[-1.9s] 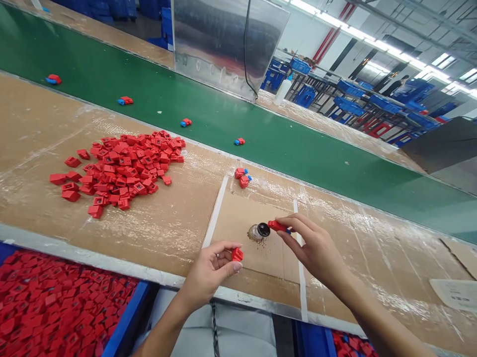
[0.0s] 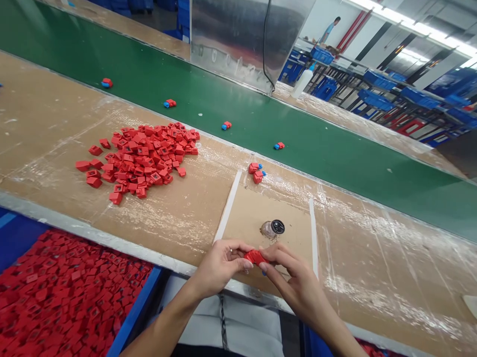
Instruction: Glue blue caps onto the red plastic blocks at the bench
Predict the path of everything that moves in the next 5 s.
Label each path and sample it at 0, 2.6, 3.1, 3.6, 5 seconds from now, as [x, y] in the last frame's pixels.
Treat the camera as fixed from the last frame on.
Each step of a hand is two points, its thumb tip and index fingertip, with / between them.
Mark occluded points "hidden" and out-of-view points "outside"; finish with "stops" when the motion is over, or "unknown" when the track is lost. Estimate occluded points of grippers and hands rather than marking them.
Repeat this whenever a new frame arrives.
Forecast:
red plastic block: hidden [216, 215] [260, 247] [254, 251] [256, 252]
red block with blue cap: [279, 146] [316, 167] [301, 226] [288, 226] [294, 223]
left hand: [256, 264]/[263, 253] [217, 216]/[215, 210] [261, 255]/[259, 242] [259, 260]/[256, 247] [261, 262]/[259, 249]
right hand: [263, 262]/[259, 267] [316, 165]/[314, 162] [308, 229]/[297, 216] [291, 229]/[285, 225] [301, 228]/[296, 222]

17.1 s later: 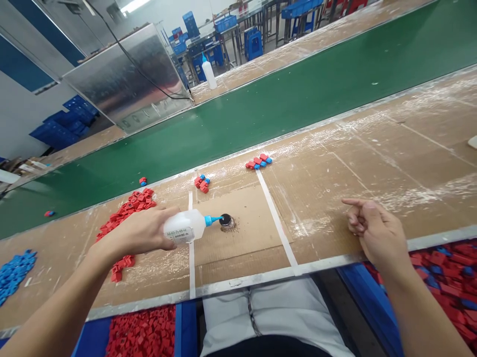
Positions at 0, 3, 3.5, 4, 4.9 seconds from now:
red plastic block: hidden hidden [179, 255] [189, 257] [212, 264]
red block with blue cap: [142, 181] [142, 181] [142, 181] [174, 169] [192, 240]

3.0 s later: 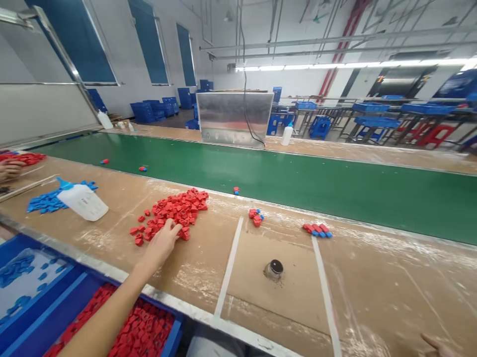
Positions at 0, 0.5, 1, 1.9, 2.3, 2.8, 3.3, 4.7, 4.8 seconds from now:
red plastic block: hidden [220, 263] [228, 271] [262, 296] [260, 298] [261, 299] [261, 298] [260, 294] [260, 294]
red block with blue cap: [236, 190] [236, 190] [250, 187] [300, 267] [275, 256] [270, 258] [265, 257] [253, 279] [252, 280]
left hand: [178, 234]/[183, 232] [220, 263]/[226, 264] [231, 276]/[235, 263] [265, 303]/[264, 291] [263, 305]/[263, 294] [265, 305]/[266, 294] [265, 305]/[266, 295] [263, 300]/[265, 287] [263, 301]/[265, 288]

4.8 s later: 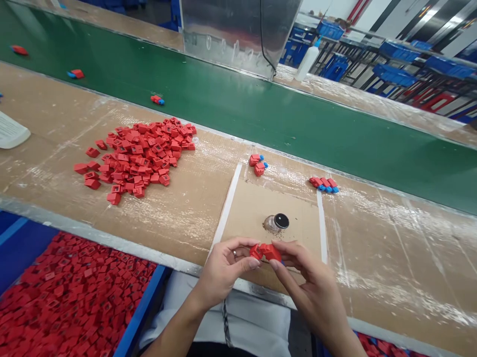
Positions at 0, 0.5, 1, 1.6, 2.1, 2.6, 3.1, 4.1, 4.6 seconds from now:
red block with blue cap: [271, 253] [265, 260] [271, 261] [267, 262] hidden hidden hidden hidden hidden
red plastic block: hidden hidden hidden hidden [162, 176] [172, 183] [231, 223] [257, 243] [257, 244]
red block with blue cap: [317, 183] [317, 183] [317, 183] [317, 183] [317, 183] [317, 183] [312, 183] [301, 224] [297, 225]
left hand: [262, 261]/[262, 245] [262, 263]/[266, 253] [266, 264]/[267, 251] [264, 266]/[271, 266] [163, 178]/[160, 170] [178, 187]/[174, 186] [236, 227]/[232, 216] [262, 252]/[260, 238] [262, 252]/[260, 239]
right hand: [276, 262]/[271, 247] [270, 268]/[262, 265] [275, 268]/[270, 261] [269, 267]/[260, 263] unknown

